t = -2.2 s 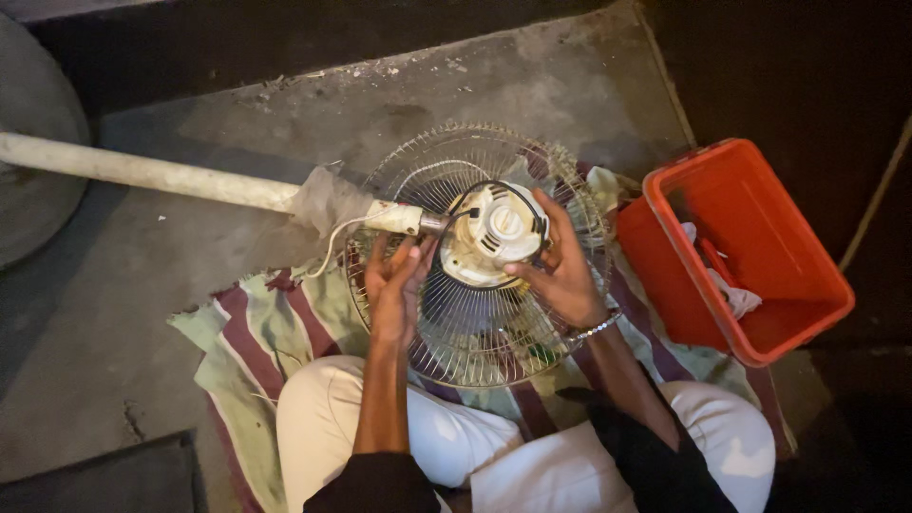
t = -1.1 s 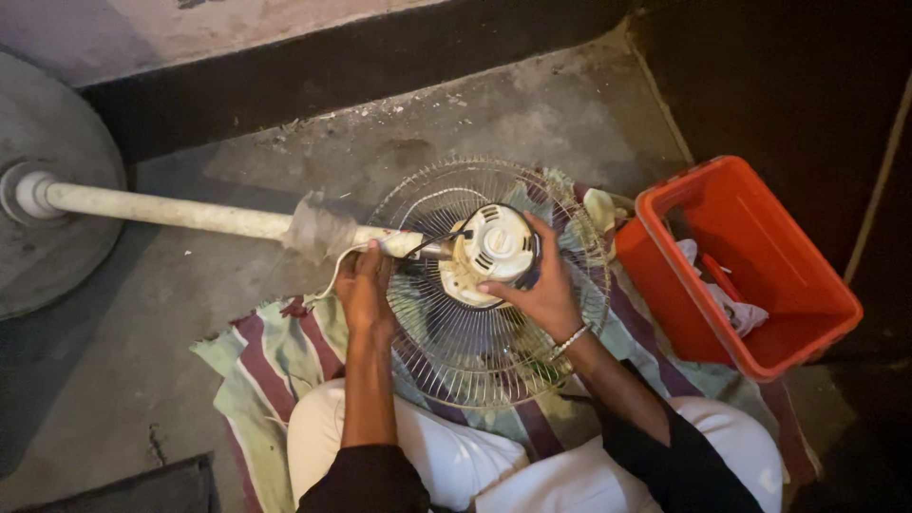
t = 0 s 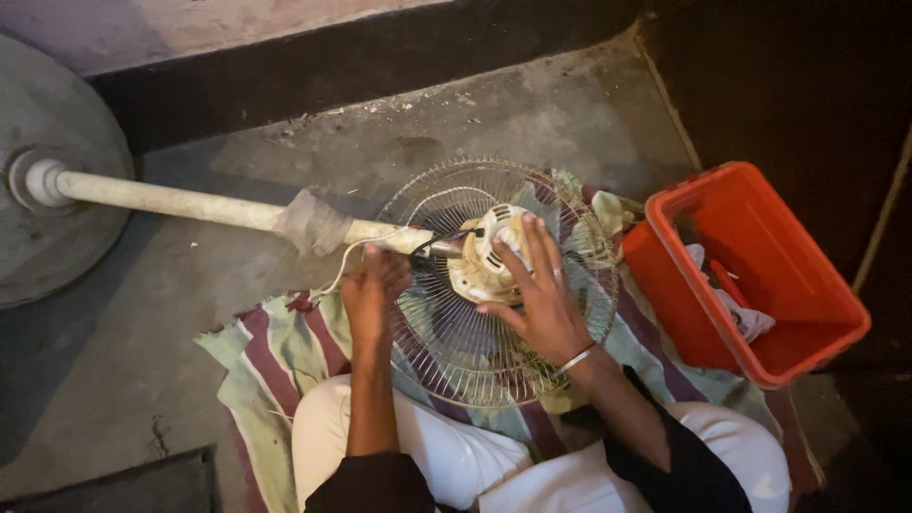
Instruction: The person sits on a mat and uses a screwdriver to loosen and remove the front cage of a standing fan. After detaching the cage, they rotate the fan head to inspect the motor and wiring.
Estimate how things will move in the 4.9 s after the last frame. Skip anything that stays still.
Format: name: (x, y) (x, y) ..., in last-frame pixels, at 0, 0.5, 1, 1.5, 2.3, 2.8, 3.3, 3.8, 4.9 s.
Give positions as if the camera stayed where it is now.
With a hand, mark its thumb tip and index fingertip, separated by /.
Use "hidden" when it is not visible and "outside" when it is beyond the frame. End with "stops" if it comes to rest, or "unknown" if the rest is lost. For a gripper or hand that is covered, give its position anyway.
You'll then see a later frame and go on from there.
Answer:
white pedestal fan with wire cage: (399, 239) (403, 236) (408, 238) (425, 245) (425, 259) (425, 258) (428, 257) (427, 259) (430, 251)
left hand: (369, 247)/(394, 250) (393, 250)/(376, 238) (370, 242)/(368, 230) (377, 247)/(368, 230) (356, 281)/(345, 260) (353, 283)/(351, 276) (361, 274)/(356, 268) (416, 261)/(412, 257) (405, 258)/(407, 245)
right hand: (481, 309)/(499, 239) (495, 291)/(568, 220) (497, 287)/(533, 236) (525, 288)/(557, 228) (554, 247)/(588, 210) (529, 331)/(567, 214) (467, 305)/(482, 222) (472, 306)/(488, 232) (519, 277)/(577, 199)

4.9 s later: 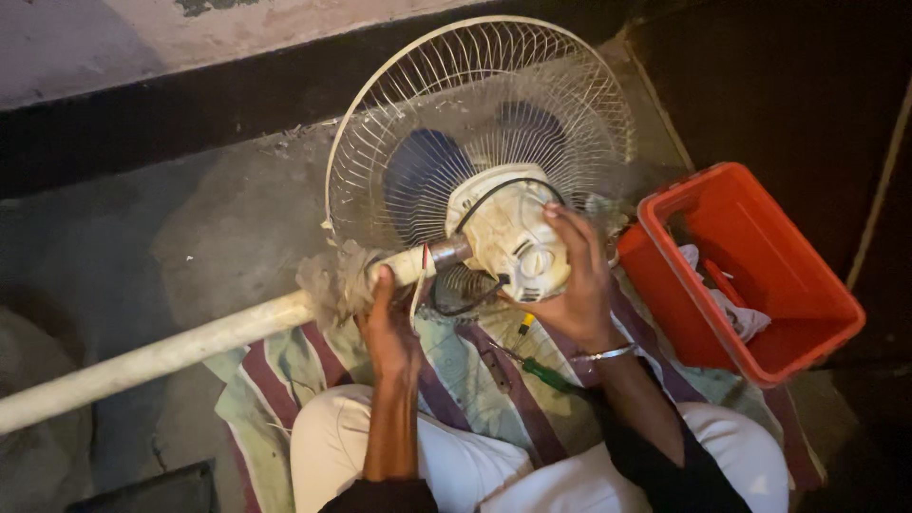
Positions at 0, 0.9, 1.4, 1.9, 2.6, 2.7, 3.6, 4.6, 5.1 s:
white pedestal fan with wire cage: (408, 266) (388, 249) (398, 255) (388, 227) (376, 228) (377, 234) (378, 241) (371, 215) (369, 215)
left hand: (383, 274)/(385, 259) (354, 273)/(351, 272) (387, 279)/(367, 265) (341, 258)/(363, 250) (310, 276)/(335, 280) (315, 273)/(340, 277) (310, 274)/(303, 279) (322, 277)/(340, 265) (311, 283)/(330, 272)
right hand: (498, 289)/(550, 210) (488, 239)/(527, 188) (609, 244)/(612, 211) (635, 344)/(632, 251) (667, 226)/(649, 199) (666, 219)/(644, 204) (619, 230)/(621, 207) (631, 220)/(647, 159) (629, 213)/(641, 164)

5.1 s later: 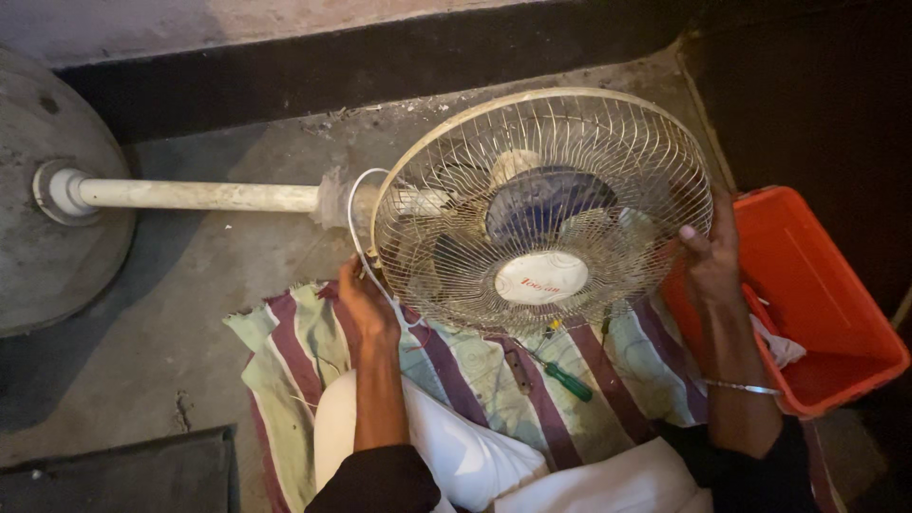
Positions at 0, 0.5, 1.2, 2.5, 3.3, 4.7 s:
white pedestal fan with wire cage: (416, 202) (418, 207) (412, 222) (425, 277) (438, 289) (440, 281)
left hand: (351, 262)/(370, 254) (359, 261)/(369, 257) (353, 265)/(378, 256) (389, 279)/(381, 263) (375, 277)/(381, 268) (369, 263)/(374, 254)
right hand: (681, 227)/(698, 179) (741, 216)/(690, 185) (797, 238)/(736, 232) (631, 266)/(632, 229) (555, 266)/(564, 247) (581, 304)/(579, 297)

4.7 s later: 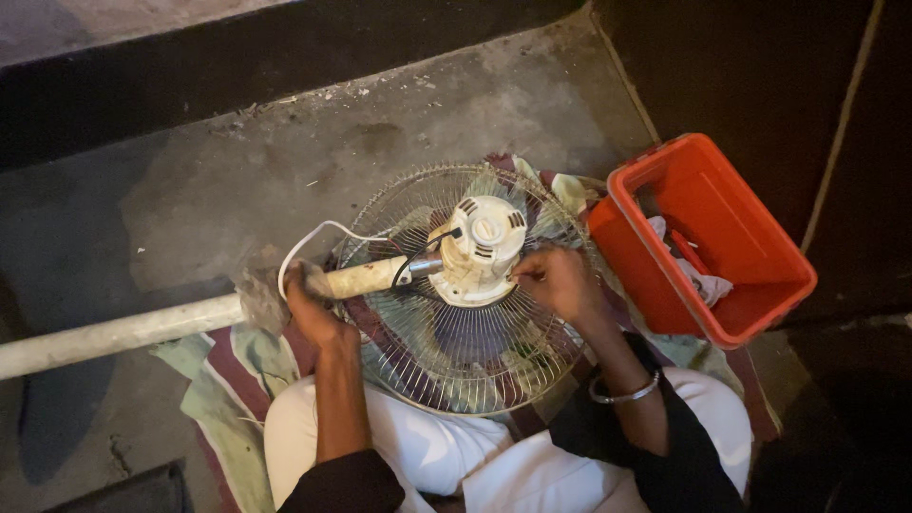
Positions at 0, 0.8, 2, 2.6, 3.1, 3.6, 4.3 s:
white pedestal fan with wire cage: (373, 276) (370, 273) (390, 219) (449, 171) (445, 181) (444, 168) (476, 125)
left hand: (294, 268)/(300, 258) (327, 262)/(300, 268) (286, 283)/(292, 260) (337, 269)/(366, 231) (343, 268)/(365, 232) (352, 286)/(327, 271) (337, 278)/(343, 224)
right hand: (518, 279)/(516, 272) (502, 279)/(499, 266) (487, 194)/(537, 89) (521, 137)/(551, 46) (489, 182)/(530, 120) (469, 259)/(445, 214) (508, 217)/(488, 165)

